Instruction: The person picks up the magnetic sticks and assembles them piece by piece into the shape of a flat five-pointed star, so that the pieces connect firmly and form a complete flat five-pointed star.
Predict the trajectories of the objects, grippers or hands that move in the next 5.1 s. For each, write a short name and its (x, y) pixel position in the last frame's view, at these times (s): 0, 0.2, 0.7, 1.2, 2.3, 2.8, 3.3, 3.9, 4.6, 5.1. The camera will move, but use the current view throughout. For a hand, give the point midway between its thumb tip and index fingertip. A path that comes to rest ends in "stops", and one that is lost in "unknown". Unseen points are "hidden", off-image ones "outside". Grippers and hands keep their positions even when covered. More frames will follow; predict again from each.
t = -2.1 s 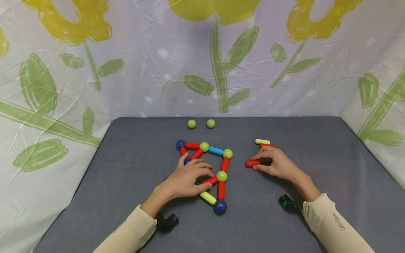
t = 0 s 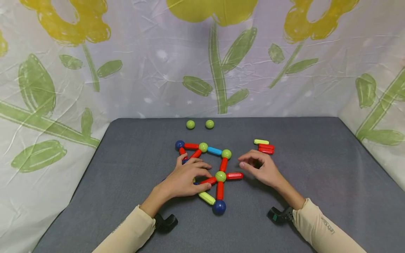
magnetic stick-and-ball star frame: (202, 172) (203, 173) (203, 172) (202, 172) (203, 172) (202, 173) (202, 172) (199, 172) (194, 172) (193, 171)
red magnetic stick: (234, 176) (234, 176) (234, 176) (234, 176) (234, 177) (233, 175) (232, 176) (226, 179) (212, 185) (215, 176)
red magnetic stick: (266, 151) (264, 152) (261, 153) (244, 159) (236, 163) (236, 163) (235, 164) (230, 168) (219, 175) (221, 166)
left hand: (207, 182) (207, 182) (207, 182) (207, 182) (206, 182) (206, 182) (204, 182) (199, 184) (188, 187) (188, 188)
right hand: (235, 163) (247, 150) (254, 152) (237, 159) (227, 172) (228, 173) (226, 171) (231, 155) (213, 129) (203, 130)

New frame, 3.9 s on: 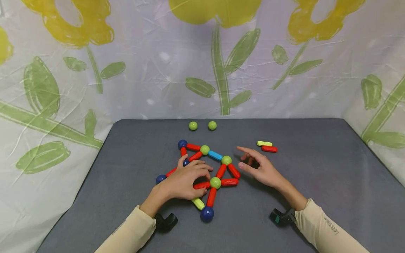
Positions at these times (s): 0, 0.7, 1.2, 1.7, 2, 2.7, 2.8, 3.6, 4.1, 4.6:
magnetic stick-and-ball star frame: (201, 174) (196, 174) (195, 173) (197, 169) (198, 167) (200, 167) (201, 167) (203, 167) (209, 168) (211, 167)
red magnetic stick: (230, 182) (216, 188) (219, 180) (219, 180) (219, 180) (219, 180) (219, 180) (226, 182) (227, 191) (223, 192)
red magnetic stick: (234, 171) (223, 178) (225, 170) (225, 170) (225, 170) (225, 170) (225, 170) (233, 171) (237, 182) (236, 186)
green magnetic ball: (212, 126) (212, 126) (211, 130) (227, 147) (240, 161) (237, 177) (237, 177) (240, 183) (241, 197) (236, 201)
left hand: (202, 186) (191, 189) (190, 190) (194, 184) (197, 180) (197, 180) unknown
right hand: (233, 156) (216, 130) (205, 131) (221, 147) (233, 161) (231, 179) (231, 179) (231, 166) (230, 168) (230, 171)

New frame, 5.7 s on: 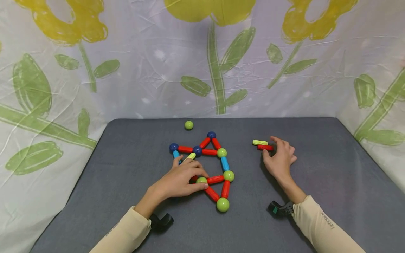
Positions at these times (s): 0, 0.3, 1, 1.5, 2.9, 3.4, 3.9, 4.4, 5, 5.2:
red magnetic stick: (212, 194) (208, 197) (202, 198) stops
red magnetic stick: (226, 190) (222, 193) (217, 196) (214, 198) stops
red magnetic stick: (265, 148) (261, 149) (236, 173) (234, 176) stops
yellow-green magnetic stick: (260, 143) (260, 143) (260, 143) (260, 143) (243, 155) (234, 161) (233, 164) stops
green magnetic ball: (223, 204) (217, 209) (210, 210) (206, 213) stops
right hand: (260, 144) (256, 149) (231, 172) (232, 168) (238, 157) (230, 163) (231, 161) (227, 170) stops

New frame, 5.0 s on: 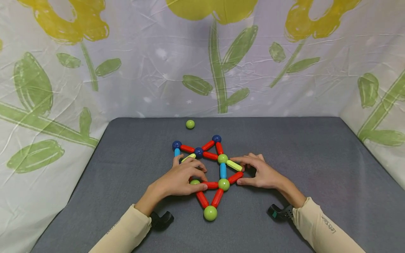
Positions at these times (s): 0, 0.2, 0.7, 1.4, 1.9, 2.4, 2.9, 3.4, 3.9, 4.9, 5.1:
magnetic stick-and-ball star frame: (204, 169) (204, 169) (204, 169) (202, 170) (201, 171) (201, 170) (201, 170) (190, 171) (184, 170) stops
red magnetic stick: (235, 178) (236, 178) (235, 178) (202, 173) stops
yellow-green magnetic stick: (234, 165) (234, 165) (234, 166) (231, 167) (207, 162) stops
left hand: (202, 185) (202, 185) (202, 185) (199, 186) (198, 187) (200, 183) (196, 184) (181, 187) (175, 185) (172, 183) (172, 183)
right hand: (228, 171) (228, 171) (228, 171) (230, 165) (230, 164) (231, 163) (230, 161) (226, 154) (213, 138) (188, 123) (184, 124)

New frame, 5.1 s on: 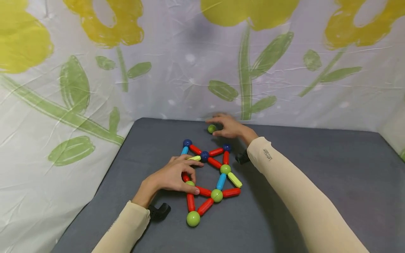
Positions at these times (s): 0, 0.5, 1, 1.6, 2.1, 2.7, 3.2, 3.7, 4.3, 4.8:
magnetic stick-and-ball star frame: (204, 174) (204, 173) (205, 171) (209, 168) (210, 169) (212, 170) (214, 169) (230, 173) stops
red magnetic stick: (190, 202) (190, 202) (190, 202) (190, 202) (190, 202) (190, 202) (221, 203) (255, 205) (259, 207) (256, 205)
red magnetic stick: (205, 207) (205, 207) (205, 207) (205, 207) (205, 207) (205, 207) (241, 205) (274, 202) (278, 204) hidden
red magnetic stick: (232, 193) (232, 193) (232, 193) (232, 193) (232, 193) (232, 193) (261, 187) (281, 177) (286, 177) hidden
yellow-green magnetic stick: (235, 180) (235, 180) (235, 180) (235, 180) (235, 180) (235, 180) (258, 172) (272, 165) (274, 165) (277, 166)
green magnetic ball: (193, 219) (193, 219) (193, 219) (193, 219) (193, 219) (193, 219) (221, 215) (261, 214) (265, 215) (265, 217)
green magnetic ball: (212, 129) (226, 136) (246, 142) (259, 163) (255, 175) (255, 177) (257, 175) (271, 162) (273, 163) (274, 164)
left hand: (192, 188) (191, 188) (194, 185) (199, 183) (202, 184) (202, 184) (207, 183) (216, 182) (202, 165) (200, 167)
right hand: (206, 129) (217, 137) (236, 143) (248, 163) (246, 175) (245, 178) (246, 174) (257, 158) (251, 164) (232, 191)

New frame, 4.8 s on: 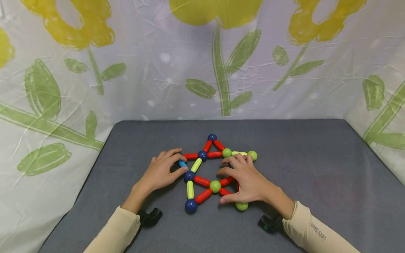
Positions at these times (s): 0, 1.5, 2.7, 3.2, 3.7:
yellow-green magnetic stick: (239, 153) (208, 144) (209, 148) (209, 148) hidden
green magnetic ball: (252, 155) (211, 135) (214, 139) (214, 139) hidden
left hand: (183, 165) (196, 174) (195, 178) (196, 178) unknown
right hand: (215, 186) (225, 171) (225, 179) (226, 179) unknown

